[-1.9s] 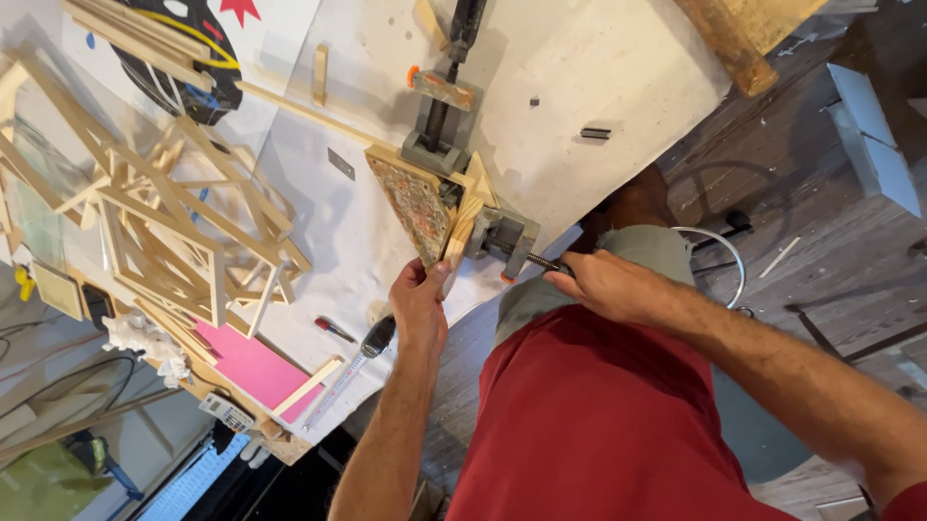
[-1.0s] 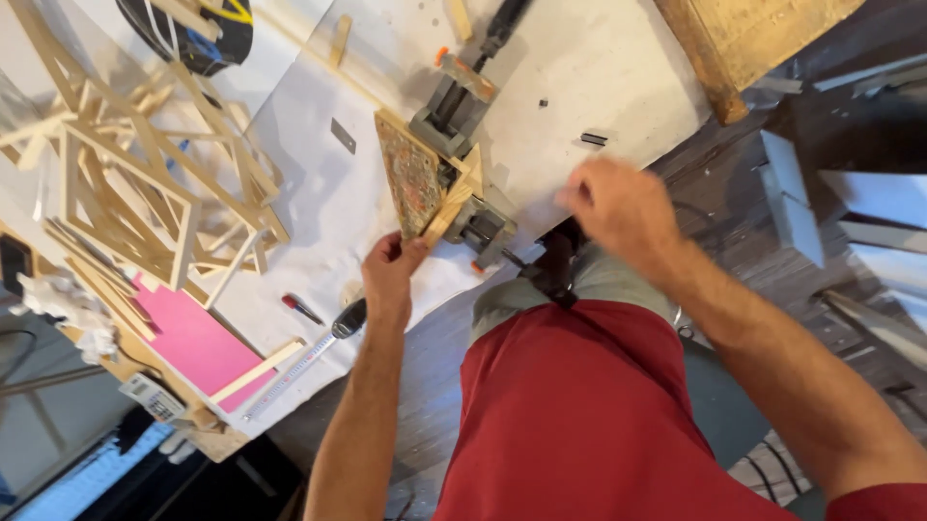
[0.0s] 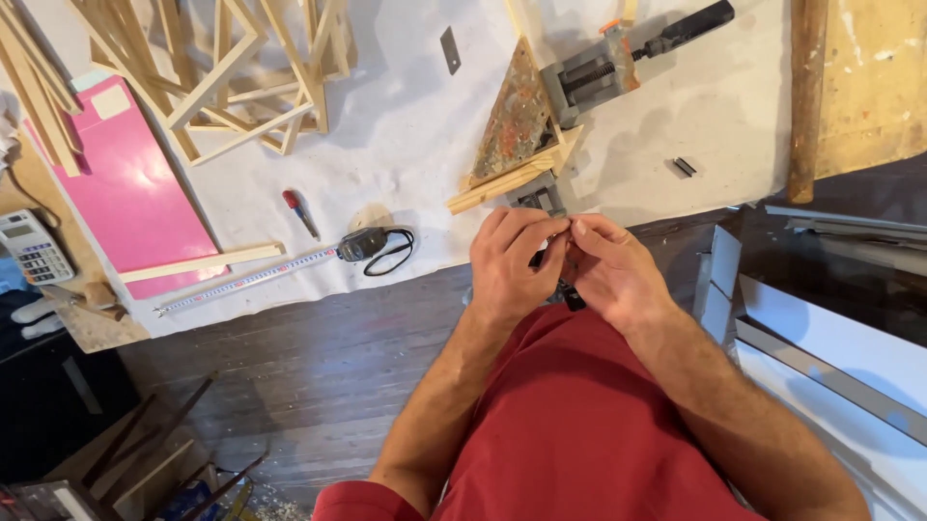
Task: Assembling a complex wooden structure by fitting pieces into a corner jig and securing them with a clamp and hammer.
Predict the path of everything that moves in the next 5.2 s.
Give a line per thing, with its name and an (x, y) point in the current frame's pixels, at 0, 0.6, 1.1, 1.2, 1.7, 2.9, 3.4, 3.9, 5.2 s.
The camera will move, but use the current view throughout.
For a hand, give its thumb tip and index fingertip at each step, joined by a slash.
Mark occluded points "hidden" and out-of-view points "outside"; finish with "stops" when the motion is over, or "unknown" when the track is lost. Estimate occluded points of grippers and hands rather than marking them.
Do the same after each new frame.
wooden-handled hammer: (805, 87) (805, 87) (805, 87) (805, 87) (805, 87) (772, 156) (628, 163) (628, 164) (621, 211)
paint-splattered triangular board: (516, 119) (516, 119) (518, 94) (518, 97) (520, 94) (525, 91) (532, 90) stops
left hand: (564, 228)/(567, 225) (564, 204)/(560, 208) (540, 146)/(547, 151) (542, 147)/(548, 152) (541, 143)/(550, 150) (547, 143)/(557, 151) (555, 141)/(560, 149) (556, 142)/(559, 148) (543, 140)/(520, 65)
right hand: (576, 224)/(570, 224) (590, 192)/(581, 205) (682, 197)/(671, 200) (708, 194)/(697, 199) (731, 191)/(721, 196) (717, 217)/(715, 223) (663, 218)/(653, 170) (663, 219)/(652, 173) (641, 298)/(651, 252)

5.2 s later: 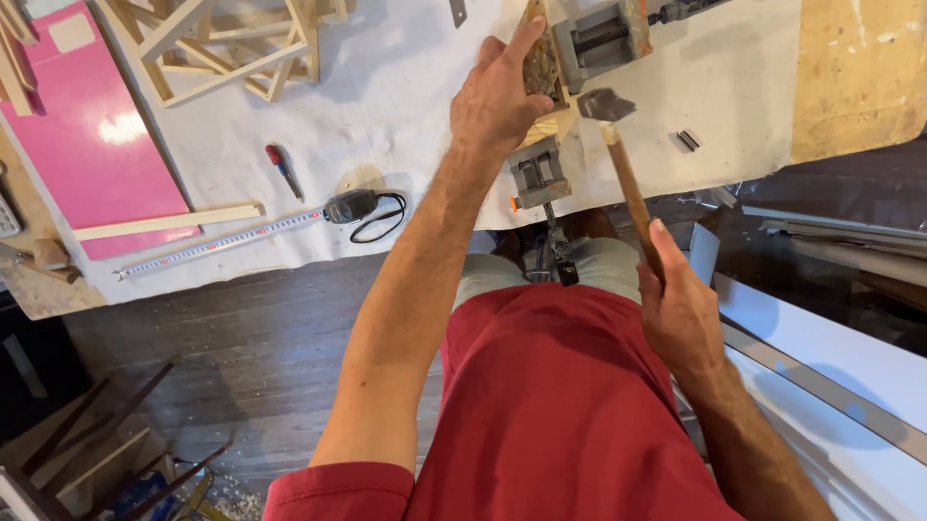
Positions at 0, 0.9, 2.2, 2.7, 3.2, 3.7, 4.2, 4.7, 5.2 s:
gray corner clamp: (574, 55) (574, 55) (574, 55) (577, 62) (585, 96) (546, 168) (549, 168) (553, 171) (566, 155)
wooden-handled hammer: (629, 181) (624, 170) (838, 98) (834, 122) stops
paint-splattered triangular board: (540, 61) (539, 60) (534, 60) (542, 63) (533, 74) (506, 142) (504, 141) (513, 141) (526, 122)
L-shaped joined wood strips: outside outside outside outside outside (621, 50) (610, 43) (620, 70) (644, 34)
thick wooden spacer block: (539, 130) (539, 130) (539, 130) (509, 123) (480, 115) (444, 158) (448, 167) (452, 158) (462, 140)
thin wooden wedge shim: (571, 119) (571, 119) (571, 119) (563, 121) (552, 137) (511, 195) (516, 198) (515, 198) (527, 182)
left hand: (551, 104)/(533, 21) (548, 102)/(533, 18) (549, 110)/(527, 22) (546, 112)/(549, 25) (488, 188)/(466, 198) (433, 258)/(414, 253) (447, 277)/(442, 269) (407, 276)/(387, 268) (384, 250)/(401, 254)
right hand: (644, 272)/(657, 225) (630, 259)/(643, 218) (787, 178)/(836, 143) (712, 72)/(717, 24) (704, 146)/(704, 121) (617, 243)/(641, 229) (602, 215)/(632, 216) (650, 225)/(644, 245) (671, 219)/(666, 226)

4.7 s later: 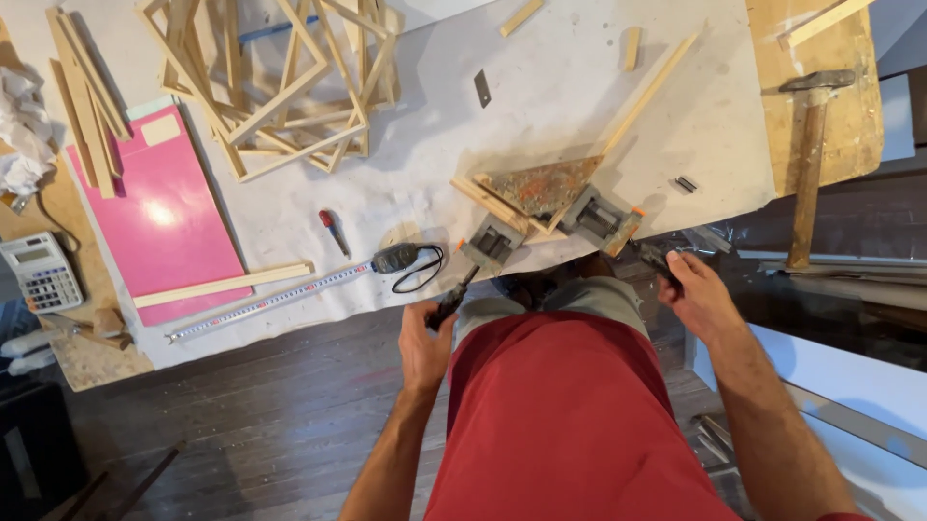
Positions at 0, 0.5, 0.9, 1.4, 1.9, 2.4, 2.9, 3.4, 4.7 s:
gray corner clamp: (578, 211) (588, 196) (591, 192) (591, 194) (586, 208) (570, 177) stops
paint-splattered triangular board: (542, 187) (552, 170) (552, 170) (552, 170) (536, 160) (537, 99) stops
L-shaped joined wood strips: (626, 124) (641, 96) (641, 96) (641, 96) (641, 96) (619, 127) (691, 177) (639, 205) (791, 161)
thick wooden spacer block: (490, 204) (499, 188) stops
thin wooden wedge shim: (546, 237) (558, 222) stops
left hand: (453, 315)/(435, 307) (432, 291)/(446, 294) (457, 284)/(442, 282) (533, 239)/(506, 199) (532, 233)/(515, 192) (536, 230)/(513, 193) (586, 258)/(586, 244) (542, 281)/(543, 274) (493, 295)/(496, 302)
right hand: (671, 252)/(668, 271) (689, 245)/(684, 253) (647, 230)/(672, 203) (587, 214)/(616, 168) (558, 190)/(555, 119) (637, 97)/(626, 102) (639, 209)/(629, 203) (705, 161)/(673, 143) (791, 121)/(772, 114)

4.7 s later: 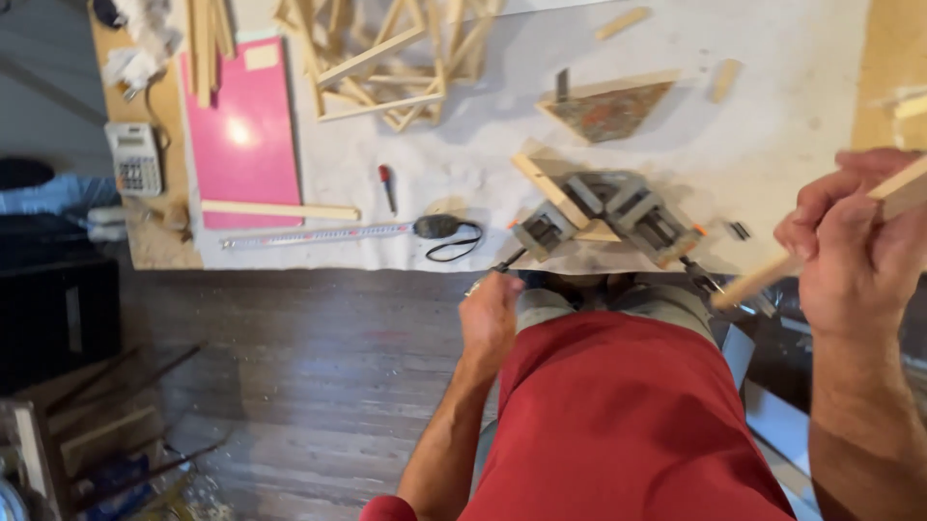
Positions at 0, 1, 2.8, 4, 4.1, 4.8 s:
gray corner clamp: (616, 200) (616, 200) (648, 194) (660, 200) stops
L-shaped joined wood strips: (840, 229) (451, 193) (459, 180) stops
thick wooden spacer block: (550, 190) (550, 190) (567, 179) (555, 185) stops
tape measure: (436, 226) (365, 201) stops
short mitered wood strip: (910, 107) hidden (847, 149) (570, 312) (572, 316) (574, 330)
left hand: (513, 284)/(514, 291) (367, 214)/(379, 193) (583, 252)/(569, 226) (558, 306)/(577, 313) (557, 314)/(577, 321) (561, 332)/(578, 338)
right hand: (847, 187)/(832, 176) (440, 265)/(440, 270) (920, 91)/outside (608, 316)/(602, 285) (597, 329)/(591, 295) (604, 351)/(594, 334)

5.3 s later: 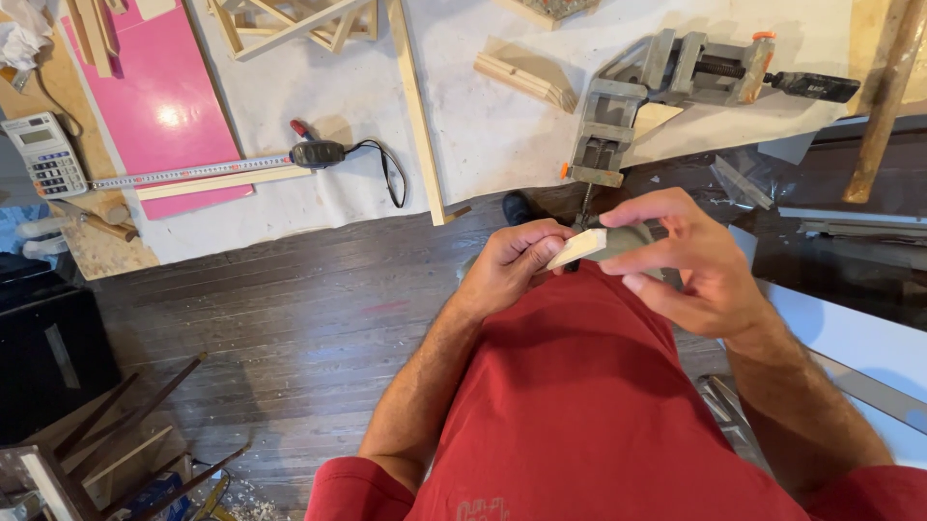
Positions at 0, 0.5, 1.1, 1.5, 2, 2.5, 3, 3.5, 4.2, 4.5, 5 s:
short mitered wood strip: (577, 249) (579, 250) (577, 247) (574, 246) (575, 244) (574, 241) (579, 222) (584, 216) (561, 197) (542, 188) (534, 194)
left hand: (560, 239)/(582, 248) (560, 239)/(580, 249) (558, 236)/(578, 246) (553, 236)/(576, 246) (550, 237)/(572, 239) (549, 231)/(573, 236) (564, 233)/(579, 219) (574, 228)/(580, 205) (556, 201)/(562, 184) (532, 190)/(540, 179) (523, 186)/(531, 177)
right hand: (630, 265)/(609, 258) (628, 236)/(605, 211) (638, 235)/(617, 217) (634, 267)/(612, 265) (631, 244)/(595, 244) (628, 240)/(608, 230) (643, 260)/(622, 181) (646, 253)/(609, 180) (663, 224)/(626, 192) (662, 84)/(642, 38) unknown

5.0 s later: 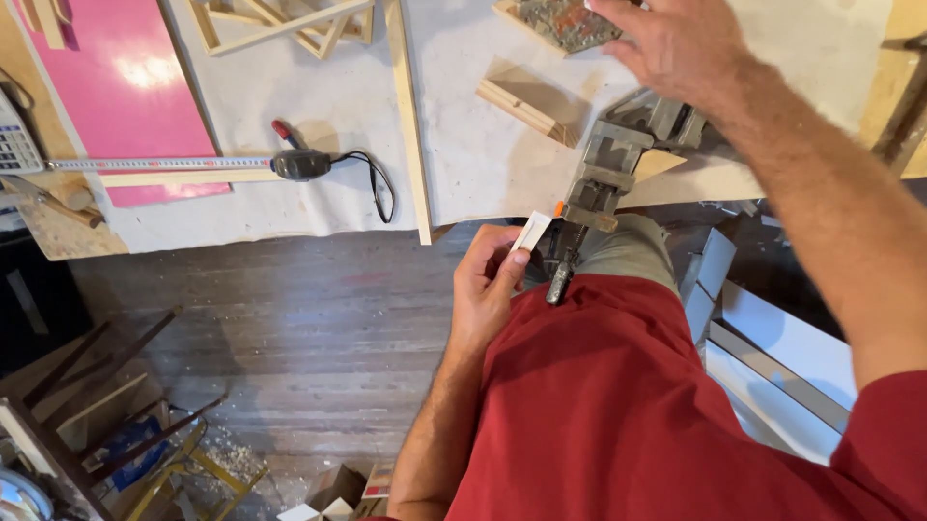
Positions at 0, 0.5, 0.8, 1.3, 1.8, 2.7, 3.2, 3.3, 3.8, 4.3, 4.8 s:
gray corner clamp: (645, 123) (645, 123) (645, 123) (677, 110) (662, 116) stops
short mitered wood strip: (530, 234) (539, 206) (549, 197) (617, 162) (609, 167) (617, 168) (617, 168) (617, 168) (617, 168) (624, 167) (626, 161)
long mitered wood strip: (188, 178) (188, 178) (188, 178) (188, 178) (188, 178) (163, 191) (195, 199) (140, 236) (671, 84) (705, 100) (679, 96)
left hand: (521, 251)/(530, 236) (529, 224)/(538, 207) (545, 212)/(541, 185) (611, 159)/(628, 159) (584, 174)/(592, 162) (239, 188)/(238, 172) (184, 207)/(193, 195) (139, 211)/(144, 208) (671, 111)/(669, 54) (569, 172)/(583, 159) (583, 152)/(577, 130)

